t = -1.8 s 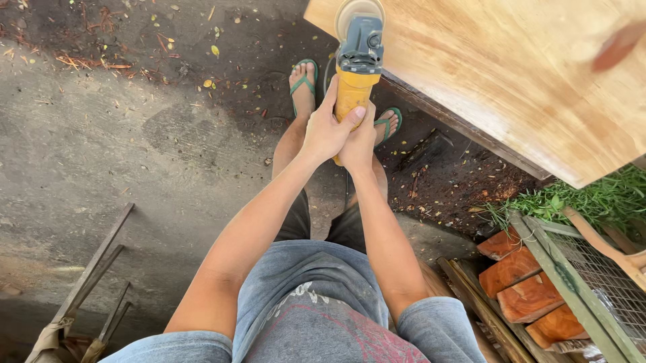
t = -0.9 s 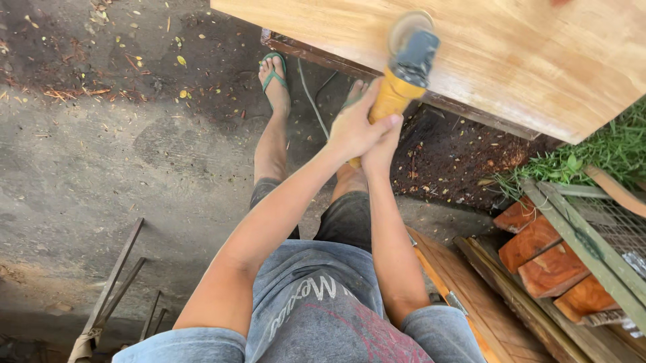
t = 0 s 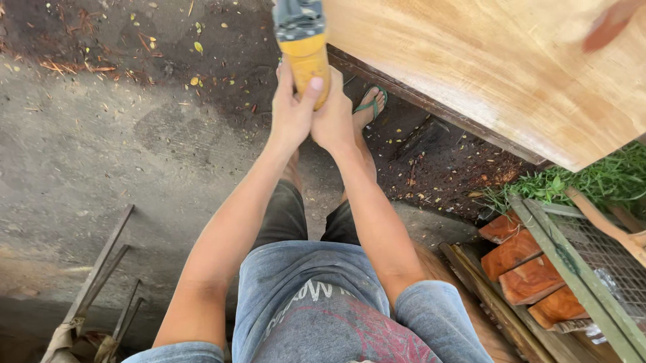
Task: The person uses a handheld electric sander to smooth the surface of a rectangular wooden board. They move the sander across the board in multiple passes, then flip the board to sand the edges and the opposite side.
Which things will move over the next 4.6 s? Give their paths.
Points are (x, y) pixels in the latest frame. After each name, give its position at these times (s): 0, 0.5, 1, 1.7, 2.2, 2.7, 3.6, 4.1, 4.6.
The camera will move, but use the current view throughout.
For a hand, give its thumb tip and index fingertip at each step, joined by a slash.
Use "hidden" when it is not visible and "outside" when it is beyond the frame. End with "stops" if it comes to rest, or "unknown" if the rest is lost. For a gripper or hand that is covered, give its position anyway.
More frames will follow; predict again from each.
yellow and grey electric sander: (304, 48) (391, 104) (458, 132) (324, 57) (368, 96) (463, 138) (462, 132) (377, 66) (379, 74)
left hand: (319, 78)/(292, 46) (398, 133)/(377, 95) (458, 162)/(443, 121) (336, 89)/(312, 53) (374, 124)/(357, 90) (463, 160)/(446, 124) (467, 155)/(460, 118) (388, 94)/(360, 56) (380, 108)/(354, 78)
right hand: (296, 92)/(323, 64) (367, 136)/(392, 118) (428, 151)/(439, 144) (306, 102)/(338, 75) (349, 130)/(379, 109) (435, 155)/(455, 145) (427, 149)/(443, 141) (357, 106)/(382, 82) (356, 111)/(379, 88)

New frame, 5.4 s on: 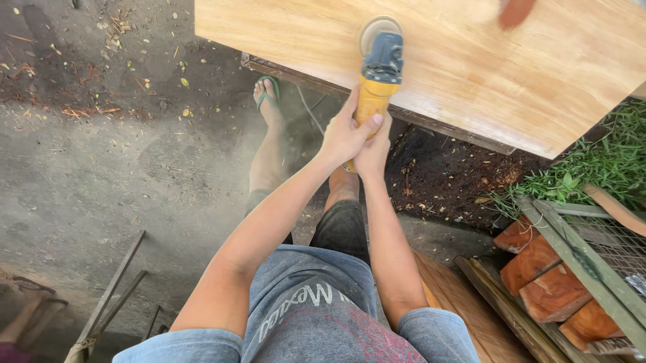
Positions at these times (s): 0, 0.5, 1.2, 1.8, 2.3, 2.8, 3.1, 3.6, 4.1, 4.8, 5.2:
yellow and grey electric sander: (376, 91) (337, 78) (216, 19) (257, 25) (378, 84) (269, 25) outside (285, 19) (394, 71) (402, 86) (274, 19)
left hand: (378, 118)/(356, 84) (335, 109)/(313, 76) (228, 47)/(211, 23) (271, 54)/(259, 29) (371, 112)/(356, 75) (274, 55)/(250, 30) (235, 17)/outside (295, 48)/(274, 20) (393, 97)/(367, 65) (398, 114)/(379, 75) (284, 47)/(252, 17)
right hand: (354, 122)/(379, 107) (319, 115)/(343, 103) (210, 67)/(240, 38) (254, 74)/(282, 48) (350, 111)/(364, 103) (256, 65)/(283, 48) (213, 35)/(240, 13) (270, 60)/(302, 39) (366, 102)/(388, 90) (374, 115)/(388, 107) (266, 63)/(284, 40)

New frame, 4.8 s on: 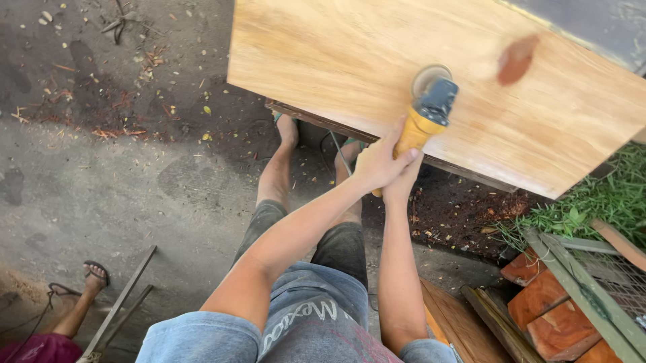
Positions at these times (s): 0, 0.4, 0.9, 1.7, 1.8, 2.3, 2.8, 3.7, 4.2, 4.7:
yellow and grey electric sander: (422, 125) (305, 58) (263, 99) outside outside outside (291, 80) (379, 128) (442, 156) (303, 126)
left hand: (416, 152)/(400, 113) (312, 86)/(284, 54) (274, 120)/(257, 99) outside outside outside (294, 102)/(273, 78) (383, 151)/(363, 121) (436, 178)/(423, 142) (306, 146)/(287, 120)
right hand: (392, 149)/(407, 143) (293, 97)/(311, 76) (264, 131)/(282, 104) (295, 9)/outside (293, 13)/outside outside (280, 114)/(303, 93) (359, 154)/(385, 140) (411, 173)/(420, 169) (287, 154)/(309, 137)

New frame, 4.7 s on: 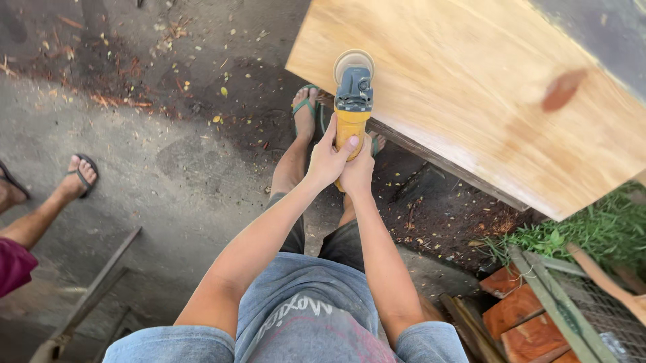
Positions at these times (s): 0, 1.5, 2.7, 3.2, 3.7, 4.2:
yellow and grey electric sander: (352, 118) (359, 134) (368, 133) (334, 77) (349, 48) (478, 124)
left hand: (355, 139)/(335, 111) (366, 151)/(358, 128) (368, 151)/(357, 123) (334, 96)/(318, 66) (356, 69)/(336, 45) (478, 143)/(461, 108)
right hand: (332, 145)/(355, 131) (346, 156)/(368, 141) (348, 152)/(368, 140) (314, 104)/(335, 91) (330, 84)/(358, 70) (453, 139)/(456, 134)

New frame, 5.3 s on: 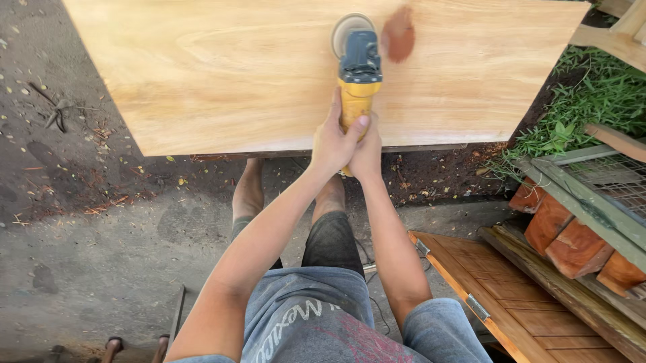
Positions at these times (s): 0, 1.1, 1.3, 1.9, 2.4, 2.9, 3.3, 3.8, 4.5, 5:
yellow and grey electric sander: (358, 91) (370, 96) (387, 95) (336, 73) (176, 60) (372, 50) (479, 38) (530, 27) (424, 74) (407, 74)
left hand: (365, 119)/(332, 89) (389, 118)/(363, 97) (402, 117)/(372, 94) (350, 97)/(318, 74) (204, 83)/(178, 63) (392, 81)/(354, 55) (490, 65)/(454, 37) (451, 166)/(433, 148) (438, 111)/(399, 84) (430, 101)/(389, 78)
right hand: (342, 126)/(359, 113) (371, 131)/(386, 107) (382, 129)/(399, 107) (327, 112)/(347, 92) (207, 120)/(220, 74) (375, 99)/(390, 73) (467, 82)/(480, 60) (506, 68)/(518, 42) (409, 117)/(423, 93) (402, 116)/(421, 87)

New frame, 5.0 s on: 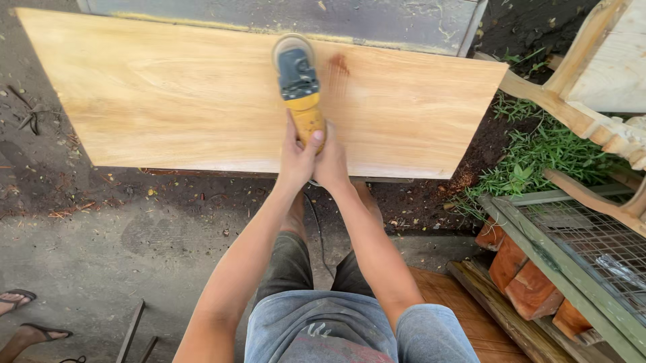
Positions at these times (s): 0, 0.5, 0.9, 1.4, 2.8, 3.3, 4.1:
yellow and grey electric sander: (304, 104) (309, 101) (356, 95) (274, 73) (392, 87) (374, 75) (393, 89)
left hand: (320, 131)/(291, 106) (330, 129)/(308, 102) (363, 126)/(335, 95) (290, 103)/(265, 74) (394, 113)/(373, 79) (378, 105)/(361, 73) (388, 112)/(378, 75)
right hand: (299, 143)/(321, 117) (309, 137)/(329, 114) (339, 131)/(358, 117) (274, 113)/(292, 90) (373, 115)/(386, 110) (368, 110)/(381, 98) (365, 107)/(380, 107)

